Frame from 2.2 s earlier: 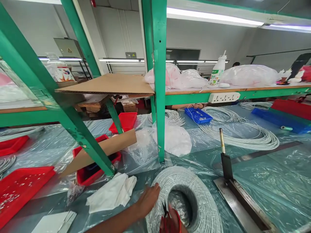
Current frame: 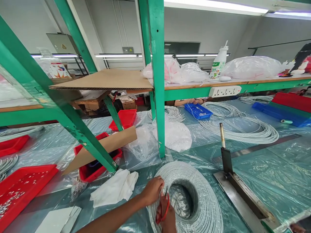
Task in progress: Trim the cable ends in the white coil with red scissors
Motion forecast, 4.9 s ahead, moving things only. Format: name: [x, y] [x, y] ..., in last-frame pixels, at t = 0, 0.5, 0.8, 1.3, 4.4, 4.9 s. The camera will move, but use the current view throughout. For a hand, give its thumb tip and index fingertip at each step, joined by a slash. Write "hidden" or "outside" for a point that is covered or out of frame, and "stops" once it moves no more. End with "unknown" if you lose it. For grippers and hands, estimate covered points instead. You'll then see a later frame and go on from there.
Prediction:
red-handled scissors: [163, 206] [170, 206] [168, 205] [163, 199] [168, 189] [169, 188]
right hand: [164, 187]/[163, 203] [173, 186]/[164, 207] [170, 185]/[163, 203] [169, 186]/[160, 200] [173, 174]/[164, 189] [171, 174]/[165, 187]

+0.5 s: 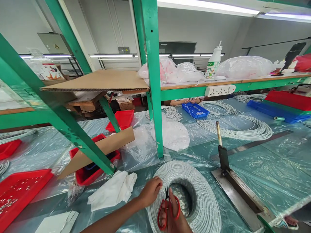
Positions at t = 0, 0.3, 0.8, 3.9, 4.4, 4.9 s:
red-handled scissors: [168, 206] [167, 205] [162, 199] [166, 189] [167, 188] [180, 184]
right hand: [171, 186]/[163, 208] [168, 185]/[162, 204] [167, 186]/[158, 201] [171, 174]/[163, 189] [169, 174]/[163, 187] [181, 173]/[176, 182]

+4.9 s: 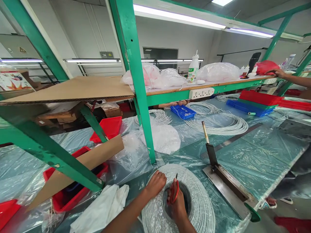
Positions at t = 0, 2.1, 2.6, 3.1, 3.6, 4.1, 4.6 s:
red-handled scissors: [174, 190] [202, 188] [196, 181] [189, 179] [185, 178] [182, 179] [174, 177]
left hand: [162, 179]/[164, 181] [169, 188]/[171, 184] [170, 188]/[174, 187] [172, 189]/[175, 186] [173, 189]/[176, 187] [173, 189]/[177, 189] [174, 192]/[177, 190]
right hand: [174, 177]/[170, 188] [193, 181]/[199, 195] [189, 179]/[196, 190] [185, 183]/[192, 175] [182, 183]/[187, 172] [181, 185]/[184, 173] [172, 183]/[176, 171]

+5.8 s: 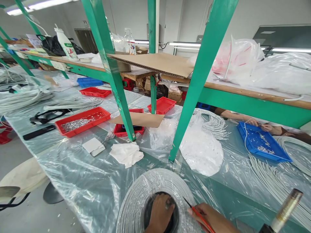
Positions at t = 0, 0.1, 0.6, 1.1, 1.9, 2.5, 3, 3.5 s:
red-handled scissors: [197, 214] [196, 215] [192, 218] [187, 219] [184, 217] [181, 201] [193, 225] [190, 229]
left hand: [170, 203]/[173, 202] [171, 204]/[174, 203] [174, 212]/[174, 210] [176, 210]/[174, 210] [176, 205]/[172, 212] [176, 209]/[173, 213] [178, 219]/[177, 217] [179, 215]/[175, 217]

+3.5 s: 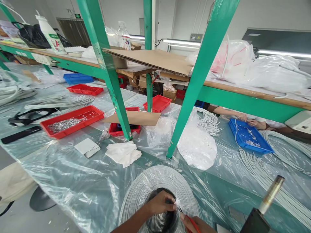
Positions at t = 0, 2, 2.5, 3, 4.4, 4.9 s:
left hand: [180, 209]/[175, 211] [174, 211]/[174, 201] [174, 213]/[175, 210] unknown
right hand: [179, 214]/[185, 231] [181, 216]/outside [176, 213]/outside [175, 209]/[188, 229] unknown

